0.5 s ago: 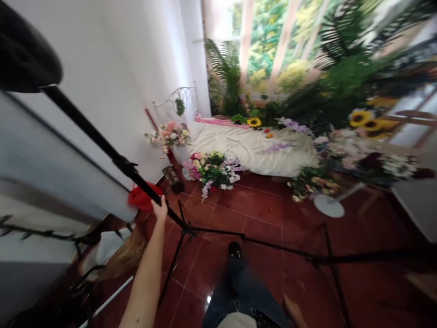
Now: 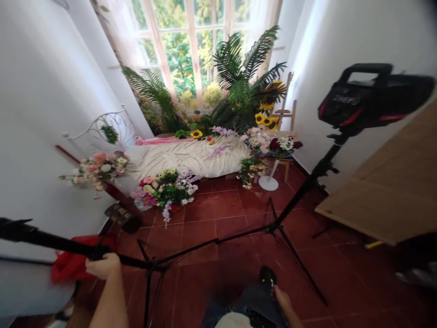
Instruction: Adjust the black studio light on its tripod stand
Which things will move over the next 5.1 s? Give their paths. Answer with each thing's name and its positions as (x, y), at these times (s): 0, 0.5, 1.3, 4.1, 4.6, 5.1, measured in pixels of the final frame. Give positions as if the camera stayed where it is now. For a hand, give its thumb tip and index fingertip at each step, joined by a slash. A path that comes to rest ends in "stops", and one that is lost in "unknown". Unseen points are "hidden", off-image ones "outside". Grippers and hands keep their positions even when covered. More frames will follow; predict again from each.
round black studio light on tripod stand: (48, 241) (203, 243) stops
black and red ZHEYU light on tripod stand: (328, 159) (328, 159) (324, 144) (341, 108) (331, 110) (331, 111)
left hand: (111, 253)/(93, 258) (255, 192)/(252, 193) (330, 169)/(326, 172) stops

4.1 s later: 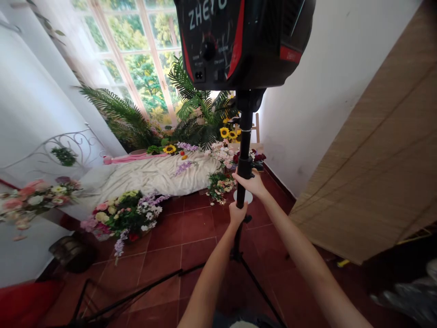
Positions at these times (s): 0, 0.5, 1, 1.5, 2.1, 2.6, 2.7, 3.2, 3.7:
left hand: (247, 203)/(245, 208) (247, 202)/(244, 210) (247, 202)/(245, 209) (248, 203)/(246, 210) (248, 203)/(246, 210) (248, 203)/(246, 209) (248, 203)/(247, 210) (251, 205)/(248, 209) (229, 249)/(230, 244)
right hand: (233, 174)/(235, 175) (247, 187)/(248, 181) (250, 226)/(250, 218) (250, 217)/(251, 216) (251, 220)/(250, 222) (248, 221)/(249, 224) (248, 221)/(249, 223) (252, 217)/(249, 225) (251, 220)/(248, 228)

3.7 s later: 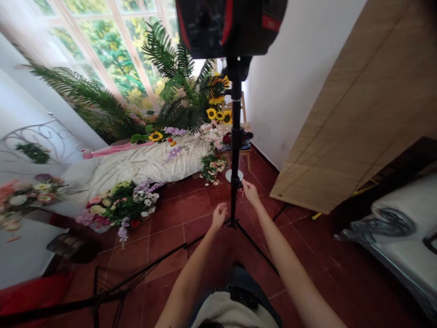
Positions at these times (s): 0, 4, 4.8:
round black studio light on tripod stand: (58, 308) hidden outside
left hand: (228, 208)/(228, 206) outside outside
right hand: (244, 182)/(242, 190) outside outside

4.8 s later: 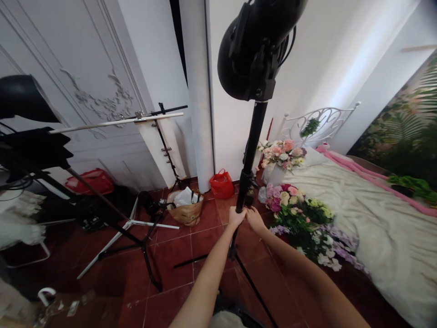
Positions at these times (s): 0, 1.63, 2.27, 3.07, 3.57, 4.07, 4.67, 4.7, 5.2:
round black studio light on tripod stand: (254, 137) (253, 137) (259, 120) (246, 170) stops
right hand: (246, 215)/(241, 210) (236, 193)/(248, 178) (241, 162)/(241, 160) (233, 203)/(236, 200) (239, 219)/(243, 207) (247, 217)/(244, 210) (247, 208)/(248, 210) (246, 208)/(248, 210) (248, 213)/(244, 211)

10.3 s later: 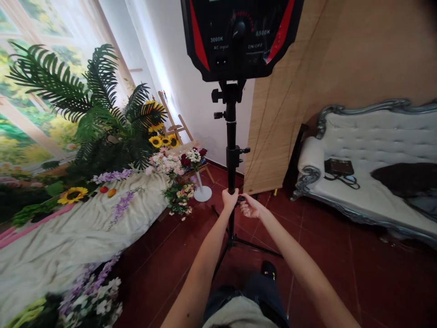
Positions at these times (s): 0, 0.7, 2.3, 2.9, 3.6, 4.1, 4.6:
black and red ZHEYU light on tripod stand: (231, 132) (232, 130) (231, 132) (232, 130) (231, 170) stops
right hand: (240, 195)/(247, 203) (242, 196)/(245, 201) (224, 163)/(232, 153) (226, 154)/(225, 154) (226, 184)/(229, 183) (246, 207)/(243, 197) (244, 200)/(242, 197)

